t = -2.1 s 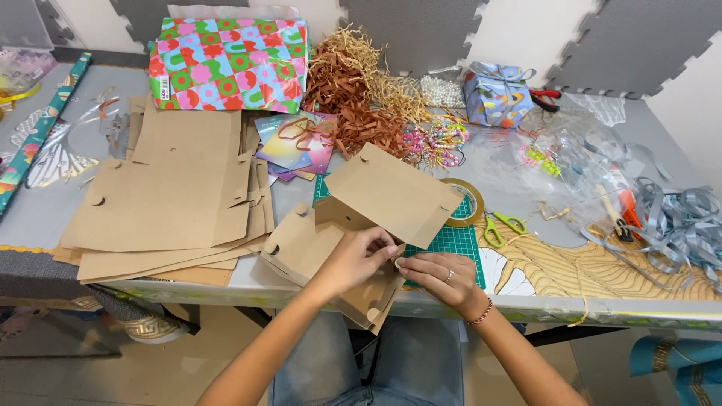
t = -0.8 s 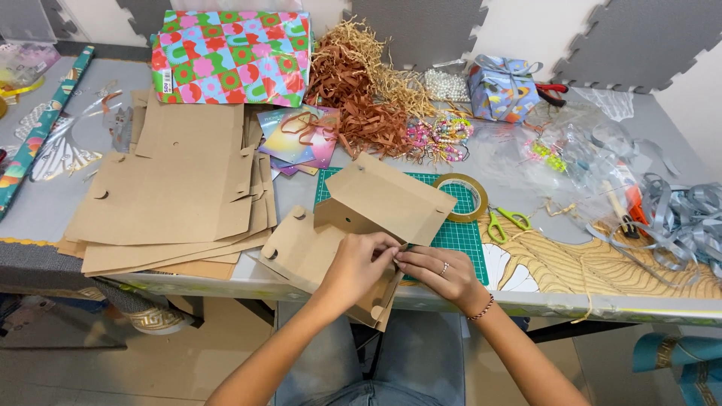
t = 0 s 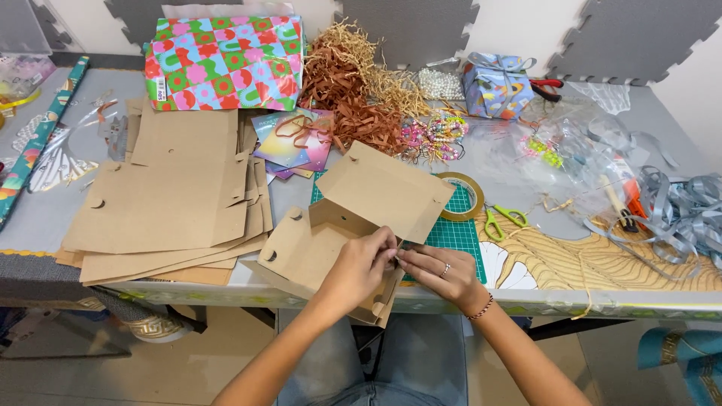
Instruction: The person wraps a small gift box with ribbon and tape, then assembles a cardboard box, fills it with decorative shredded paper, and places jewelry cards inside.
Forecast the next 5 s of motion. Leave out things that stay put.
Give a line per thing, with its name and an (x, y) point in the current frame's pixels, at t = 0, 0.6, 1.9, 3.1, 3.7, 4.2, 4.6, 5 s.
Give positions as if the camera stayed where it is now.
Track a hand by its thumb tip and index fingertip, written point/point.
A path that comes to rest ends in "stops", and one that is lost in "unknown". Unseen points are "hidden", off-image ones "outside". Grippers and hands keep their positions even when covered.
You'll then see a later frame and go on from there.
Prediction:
brown cardboard box with hinged lid: (352, 228) (350, 234) (371, 218) (349, 223) (346, 224) (341, 229) (342, 232) (337, 233)
left hand: (393, 252)/(396, 253) (390, 260)/(402, 244) (350, 304)/(361, 282) (397, 262)/(391, 259) (394, 263)/(406, 259) (392, 261)/(406, 257) (396, 265)/(410, 258) (390, 259)/(401, 252)
right hand: (410, 266)/(404, 267) (415, 252)/(406, 256) (385, 310)/(377, 297) (398, 302)/(392, 297) (408, 269)/(400, 269) (407, 268)/(400, 270) (411, 265)/(401, 268) (408, 273)/(406, 269)

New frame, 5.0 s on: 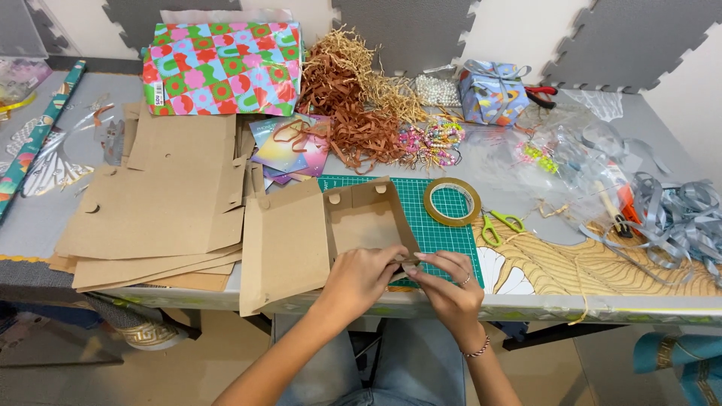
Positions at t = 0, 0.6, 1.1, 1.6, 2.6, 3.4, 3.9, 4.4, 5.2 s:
brown cardboard box with hinged lid: (341, 237) (333, 245) (333, 249) (331, 246) (329, 244) (337, 238) stops
left hand: (394, 262)/(404, 256) (388, 275)/(392, 269) (393, 261)/(387, 281) (397, 255)/(391, 266) (336, 291)/(335, 280) (356, 269)/(359, 273) (361, 274)/(363, 277) (359, 273)/(362, 273) (366, 273)/(366, 272)
right hand: (412, 276)/(411, 272) (411, 265)/(408, 258) (414, 264)/(408, 269) (404, 271)/(402, 265) (393, 268)/(385, 265) (363, 289)/(362, 294) (363, 287)/(365, 292) (369, 285)/(373, 299) (371, 282)/(371, 294)

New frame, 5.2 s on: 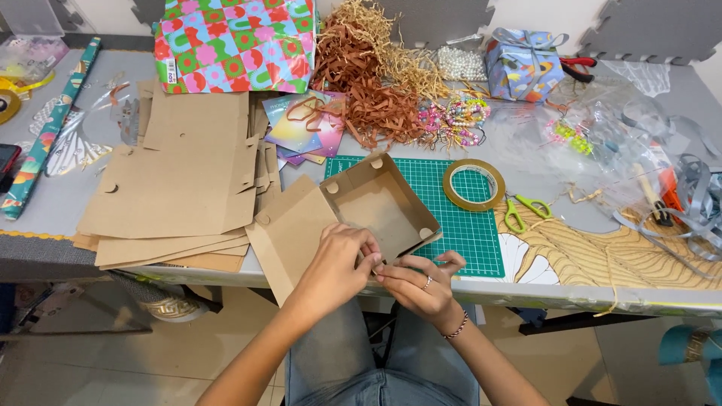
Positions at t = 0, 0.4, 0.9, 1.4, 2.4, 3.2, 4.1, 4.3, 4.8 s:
brown cardboard box with hinged lid: (352, 220) (352, 220) (354, 224) (354, 225) (357, 218) (389, 218) (394, 205) (392, 199) (385, 202)
bunch of tan shredded paper: (415, 71) (415, 71) (415, 71) (415, 71) (415, 71) (415, 71) (409, 70) (423, 64) outside
left hand: (377, 260)/(377, 258) (378, 259)/(382, 260) (383, 258)/(388, 255) (366, 270)/(375, 254) (378, 263)/(379, 265) (333, 207)/(336, 203) (366, 228)/(365, 202) (368, 231)/(368, 221) (361, 237)/(354, 210)
right hand: (382, 270)/(382, 282) (382, 270)/(382, 282) (391, 255)/(390, 249) (386, 250)/(375, 244) (382, 256)/(363, 247) (433, 202)/(433, 213) (424, 85)/(422, 89) (443, 46)/(429, 47) outside

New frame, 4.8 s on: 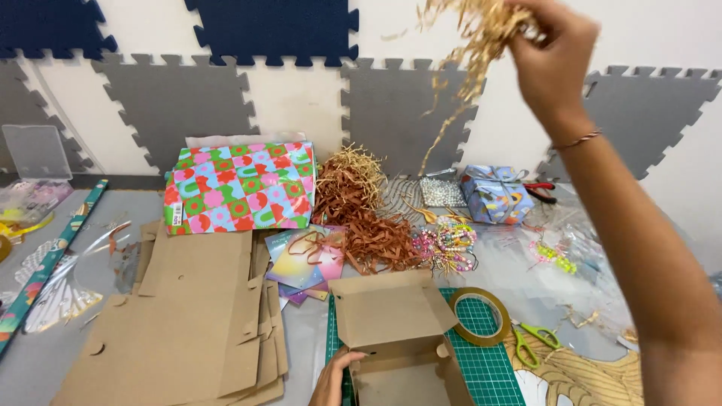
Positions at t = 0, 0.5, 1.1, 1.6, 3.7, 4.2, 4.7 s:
brown cardboard box with hinged lid: (398, 344) (389, 353) (393, 345) (396, 346) (409, 324) (405, 328) (404, 316)
bunch of tan shredded paper: (479, 32) (465, 293) (383, 375) (389, 387) (422, 356) (421, 349) (420, 341)
left hand: (378, 392)/(365, 353) (367, 396)/(359, 352) (374, 400)/(361, 356) (374, 404)/(364, 365) (403, 385)/(411, 382) (389, 365)/(387, 368) (338, 299)/(357, 298)
right hand: (513, 31)/(512, 34) (480, 309)/(456, 295) (425, 380)/(395, 364) (396, 378)/(359, 365) unknown

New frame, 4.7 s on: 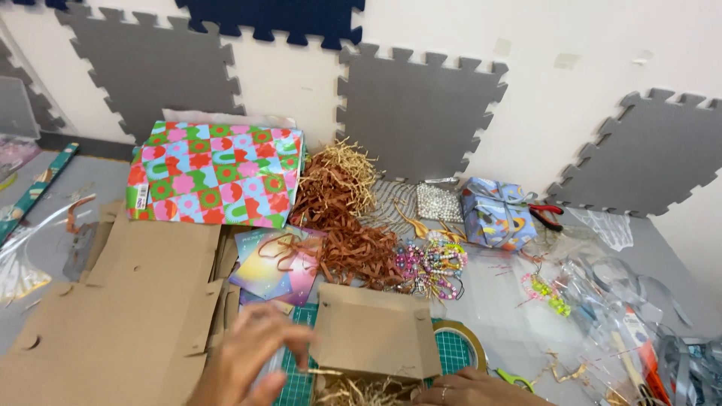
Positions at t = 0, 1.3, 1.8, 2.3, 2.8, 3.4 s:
brown cardboard box with hinged lid: (372, 355) (377, 363) (411, 368) (411, 368) (411, 368) (383, 369)
bunch of tan shredded paper: (363, 392) (363, 392) (363, 392) (363, 392) (363, 392) outside
bunch of tan shredded paper: (343, 171) (355, 110) (390, 85) (390, 156) (394, 187) (394, 187)
left hand: (279, 368)/(314, 347) (344, 7)/(353, 13) unknown
right hand: outside/(409, 405) outside (354, 137)/(423, 86) (389, 149)/(395, 135) (438, 204)/(429, 179) outside

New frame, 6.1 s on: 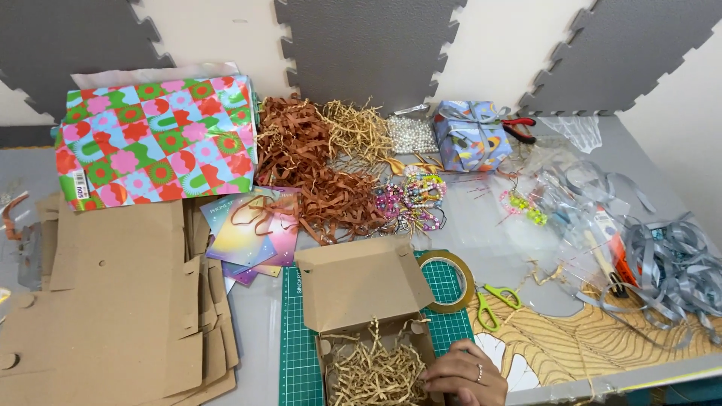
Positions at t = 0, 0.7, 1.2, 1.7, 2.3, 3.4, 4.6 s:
brown cardboard box with hinged lid: (369, 325) (369, 323) (375, 310) (370, 311) stops
bunch of tan shredded paper: (376, 372) (370, 361) (364, 341) (356, 345) (365, 347) stops
pastel gradient jewelry card: (240, 230) (240, 230) (240, 230) (240, 230) (242, 227) (245, 224) (294, 210)
right hand: (461, 381)/(424, 388) (387, 405)/(397, 398) (393, 371)/(383, 360) (378, 378)/(363, 358) (516, 244)/(489, 248) (431, 183)/(428, 185) (425, 195)/(421, 201)

